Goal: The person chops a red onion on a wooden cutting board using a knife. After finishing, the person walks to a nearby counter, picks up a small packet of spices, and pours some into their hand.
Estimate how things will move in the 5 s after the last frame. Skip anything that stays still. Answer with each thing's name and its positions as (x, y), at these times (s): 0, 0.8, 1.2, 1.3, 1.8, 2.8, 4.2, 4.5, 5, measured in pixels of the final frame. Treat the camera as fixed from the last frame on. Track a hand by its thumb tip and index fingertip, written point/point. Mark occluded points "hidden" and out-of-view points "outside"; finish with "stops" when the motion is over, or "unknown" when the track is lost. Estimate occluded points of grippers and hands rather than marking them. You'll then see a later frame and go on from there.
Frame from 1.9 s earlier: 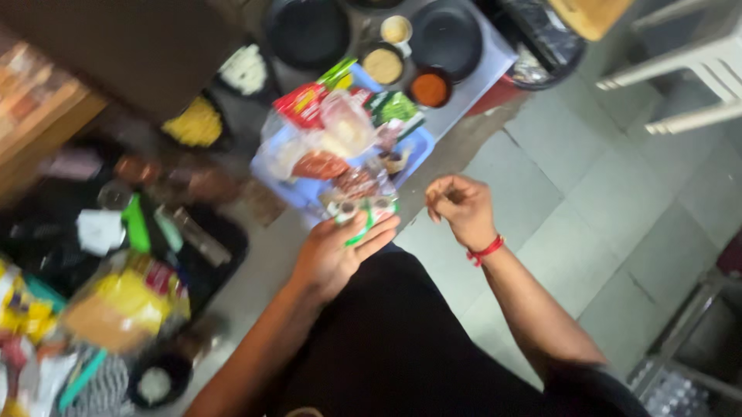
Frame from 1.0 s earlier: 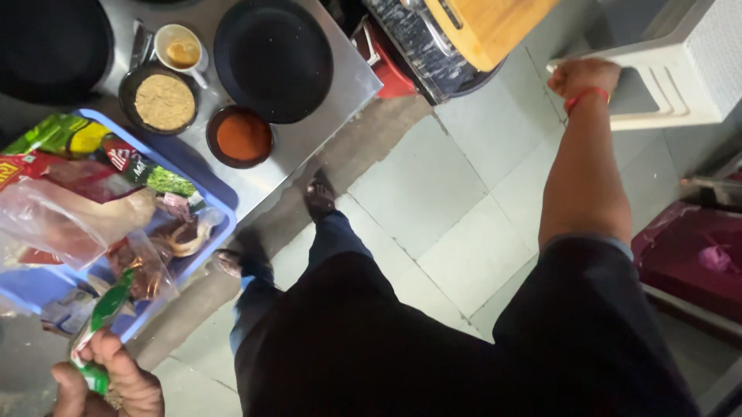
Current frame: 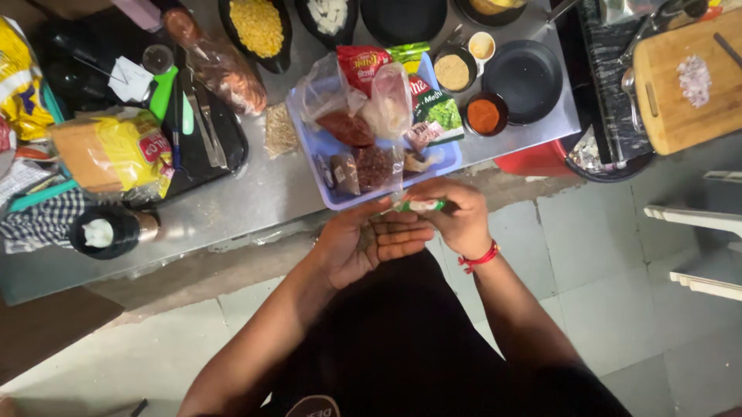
green and white spice packet: (420, 205) (368, 219) (358, 245) (366, 250) (384, 260) (399, 177) (393, 151) (392, 147) (390, 145)
handful of dark spice seeds: hidden hidden hidden hidden (337, 254) (348, 186) hidden hidden hidden
left hand: (382, 196)/(415, 217) (344, 201)/(354, 224) (363, 232)/(365, 255) (357, 234)/(360, 259) (377, 241)/(382, 266) (350, 132)/(402, 150) (364, 134)/(394, 128) (365, 126)/(382, 120) (360, 128)/(377, 120)
right hand: (421, 207)/(417, 194) (407, 244)/(404, 229) (380, 272)/(380, 267) (377, 270)/(381, 269) (404, 253)/(387, 242) (381, 189)/(412, 182) (366, 165)/(407, 148) (361, 164)/(403, 145) (363, 159)/(403, 141)

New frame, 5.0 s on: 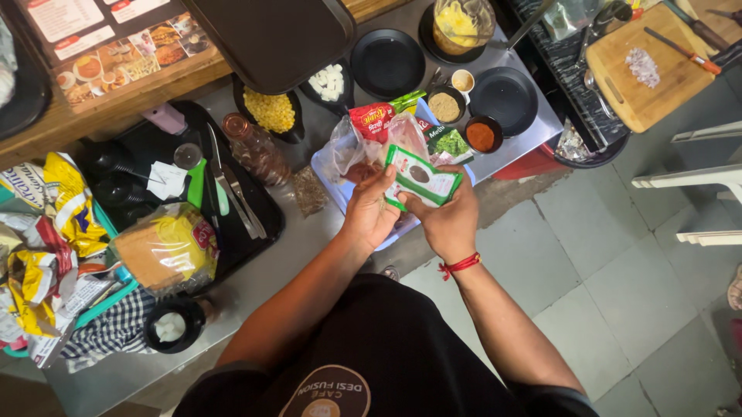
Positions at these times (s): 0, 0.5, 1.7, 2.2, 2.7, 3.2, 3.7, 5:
green and white spice packet: (420, 178) (419, 179) (419, 190) (421, 192) (425, 194) (429, 195) (434, 199) (477, 212)
handful of dark spice seeds: hidden hidden (386, 209) (385, 209) (388, 212) (388, 213) (389, 214) (350, 229)
left hand: (389, 171)/(400, 160) (391, 172)/(401, 161) (374, 160)/(406, 160) (373, 163)/(399, 158) (374, 165)/(398, 159) (377, 165)/(418, 165) (379, 171)/(412, 165) (329, 184)/(364, 190)
right hand: (400, 196)/(432, 172) (397, 201)/(428, 173) (401, 203)/(432, 173) (402, 204)/(433, 167) (404, 208)/(435, 170) (407, 211)/(441, 173) (410, 212)/(445, 172) (488, 199)/(460, 204)

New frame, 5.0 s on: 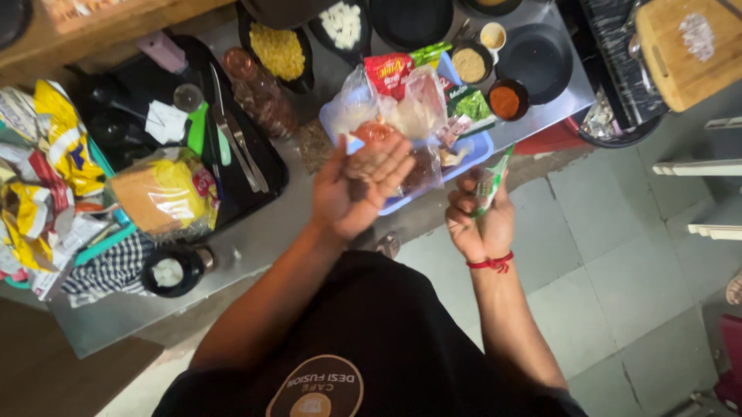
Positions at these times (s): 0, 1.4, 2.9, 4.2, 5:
green and white spice packet: (490, 183) (361, 166) (361, 166) hidden hidden
handful of dark spice seeds: (356, 189) (295, 240) outside outside outside
left hand: (336, 139)/(374, 149) (267, 195)/(298, 208) outside outside outside
right hand: (504, 171)/(474, 173) (380, 187)/(383, 175) outside outside outside

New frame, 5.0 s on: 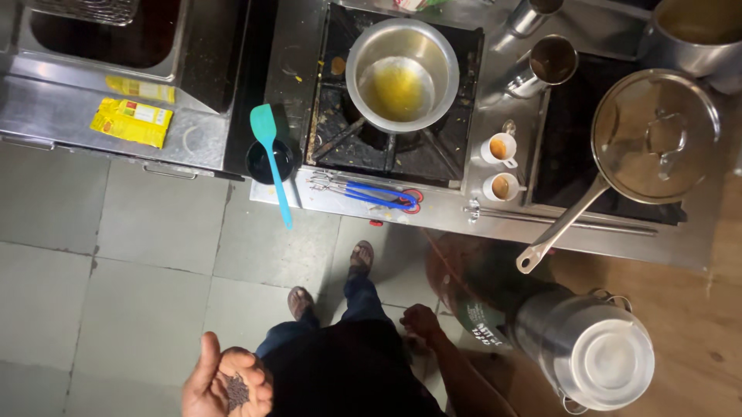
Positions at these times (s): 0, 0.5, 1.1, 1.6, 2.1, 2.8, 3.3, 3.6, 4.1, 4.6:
handful of dark spice seeds: (235, 392) (267, 380) (219, 374) (224, 344) (219, 348) (223, 376) (240, 365) (265, 347) (291, 335) (297, 334)
left hand: (207, 338)/(245, 362) (261, 355)/(277, 363) (225, 348)/(223, 343) (225, 315)/(217, 312) (226, 321)/(217, 318) (235, 355)/(238, 344) (226, 323)/(262, 346) (254, 306)/(289, 327) (286, 300)/(312, 311) (292, 302)/(318, 310)
right hand: (399, 313)/(397, 308) (403, 291)/(404, 292) (376, 255)/(377, 255) (311, 245)/(313, 245) unknown

